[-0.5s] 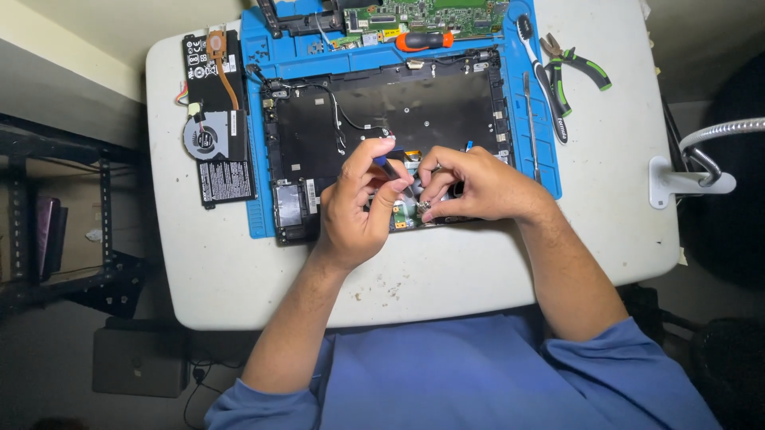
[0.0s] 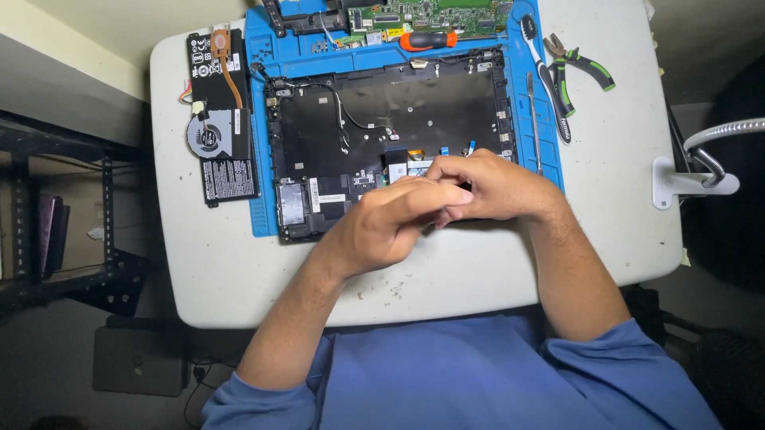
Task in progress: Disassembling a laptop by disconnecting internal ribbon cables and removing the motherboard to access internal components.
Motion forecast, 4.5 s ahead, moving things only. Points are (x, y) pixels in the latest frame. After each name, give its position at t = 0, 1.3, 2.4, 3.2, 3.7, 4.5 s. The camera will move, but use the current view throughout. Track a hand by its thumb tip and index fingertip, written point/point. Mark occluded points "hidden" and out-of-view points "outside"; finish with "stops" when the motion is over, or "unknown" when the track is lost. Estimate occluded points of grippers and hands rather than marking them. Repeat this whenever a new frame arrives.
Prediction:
blue-capped precision screwdriver: hidden hidden hidden (356, 170) (394, 182) (400, 189)
left hand: (445, 208)/(466, 198) (465, 209)/(480, 185) (468, 213)/(472, 178) (352, 164)/(304, 124) (403, 186)/(387, 151) (414, 192)/(403, 164)
right hand: (436, 219)/(435, 191) (445, 204)/(438, 169) (445, 210)/(434, 163) (472, 129)/(470, 117) (418, 210)/(415, 205) (423, 215)/(417, 208)

